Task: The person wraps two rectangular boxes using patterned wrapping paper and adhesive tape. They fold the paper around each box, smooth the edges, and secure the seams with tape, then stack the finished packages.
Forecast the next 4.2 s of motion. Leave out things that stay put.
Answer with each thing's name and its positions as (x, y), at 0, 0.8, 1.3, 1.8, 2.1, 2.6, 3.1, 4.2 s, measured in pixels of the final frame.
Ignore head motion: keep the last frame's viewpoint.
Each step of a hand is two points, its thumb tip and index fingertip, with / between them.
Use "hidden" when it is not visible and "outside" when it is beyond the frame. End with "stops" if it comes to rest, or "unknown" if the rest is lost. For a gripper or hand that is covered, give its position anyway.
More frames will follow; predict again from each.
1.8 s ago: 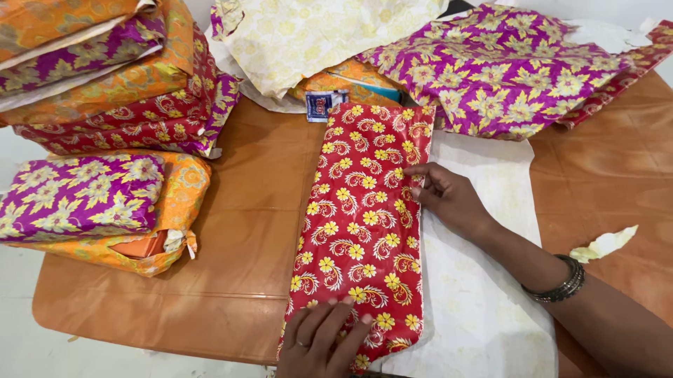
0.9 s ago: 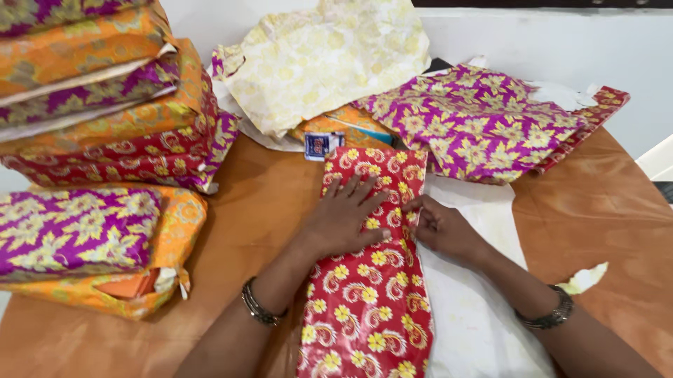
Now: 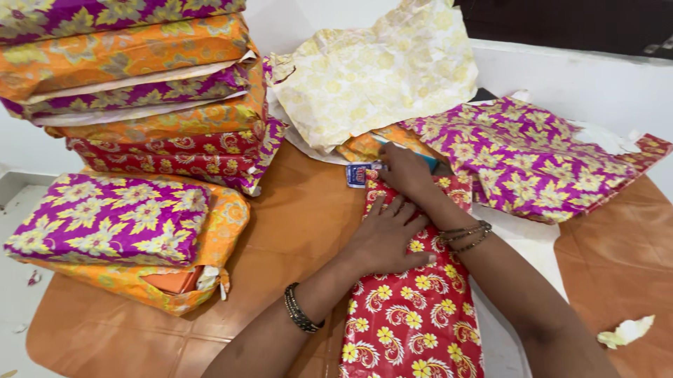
red floral wrapping paper: (413, 283) (413, 288) (414, 282) (414, 284) (416, 284) (416, 288) (414, 287) (410, 297)
small blue and white glue packet: (362, 174) (417, 220) (466, 161) (377, 190) (428, 190) (421, 203) (439, 215) (452, 348)
left hand: (432, 261)/(425, 214) (404, 207)/(400, 190) (409, 230)/(412, 209) (414, 237)/(416, 218) (415, 238)/(416, 215) (414, 239)/(416, 227) (414, 240)/(414, 226) (427, 256)/(429, 224)
right hand: (381, 170)/(384, 155) (429, 202)/(425, 191) (468, 159)/(473, 144) (390, 188)/(376, 184) (430, 190)/(419, 189) (424, 199)/(406, 199) (441, 213)/(426, 208) (466, 346)/(438, 337)

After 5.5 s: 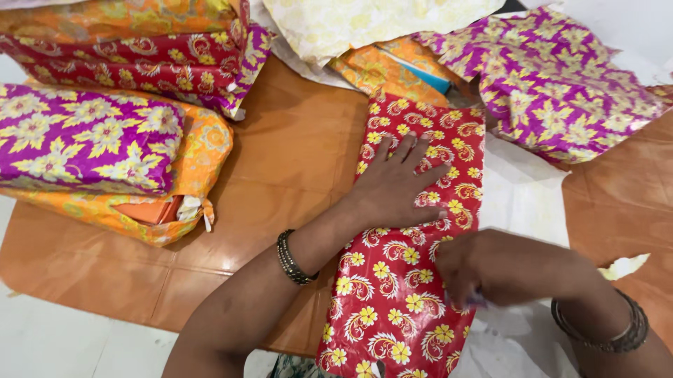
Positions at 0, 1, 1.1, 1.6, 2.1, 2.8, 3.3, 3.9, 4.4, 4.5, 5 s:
red floral wrapping paper: (410, 236) (411, 234) (410, 235) (410, 234) (416, 230) (420, 222) (413, 227) (416, 219) (416, 222) (416, 221) (397, 216)
small blue and white glue packet: (473, 299) (504, 179) (554, 171) (582, 157) (612, 87) (533, 74) (592, 153) (606, 160) (622, 169) stops
purple floral wrapping paper sheet: (547, 84) (559, 92) (565, 89) (583, 95) (581, 73) (568, 30) (572, 35) stops
left hand: (442, 217)/(445, 165) (441, 215)/(442, 165) (441, 214)/(444, 165) (438, 214)/(443, 164) (444, 217)/(447, 166) (444, 218)/(448, 167) (441, 217)/(444, 167) (445, 215)/(449, 164) (439, 215)/(443, 165) (431, 216)/(438, 165) (395, 134)/(397, 110)
right hand: (474, 299)/(468, 299) (511, 175)/(491, 165) (556, 171)/(545, 155) (559, 162)/(586, 135) (579, 91)/(600, 92) (515, 79)/(528, 64) (568, 158)/(591, 165) (547, 145)/(543, 120) (454, 108)/(470, 62) (436, 106)/(451, 62) (409, 108)/(416, 83)

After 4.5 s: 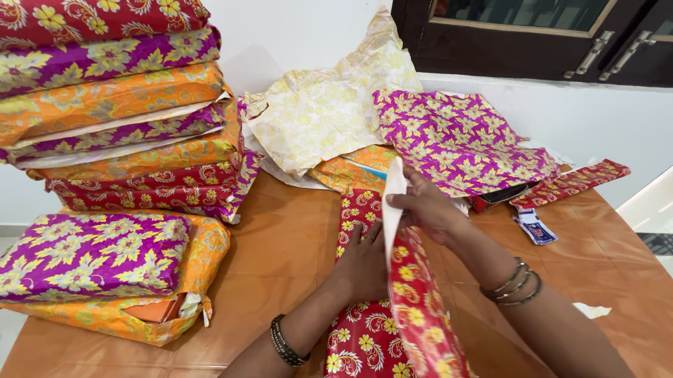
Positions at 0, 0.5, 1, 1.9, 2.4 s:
red floral wrapping paper: (393, 294) (378, 292) (370, 290) stops
left hand: (405, 287)/(403, 243) (365, 222)/(364, 204) (349, 212)/(338, 203) (334, 206)/(333, 191) (356, 218)/(355, 200)
right hand: (388, 198)/(396, 166) (370, 201)/(373, 183) (348, 235)/(349, 199) (325, 283)/(332, 237) (315, 344)/(315, 293)

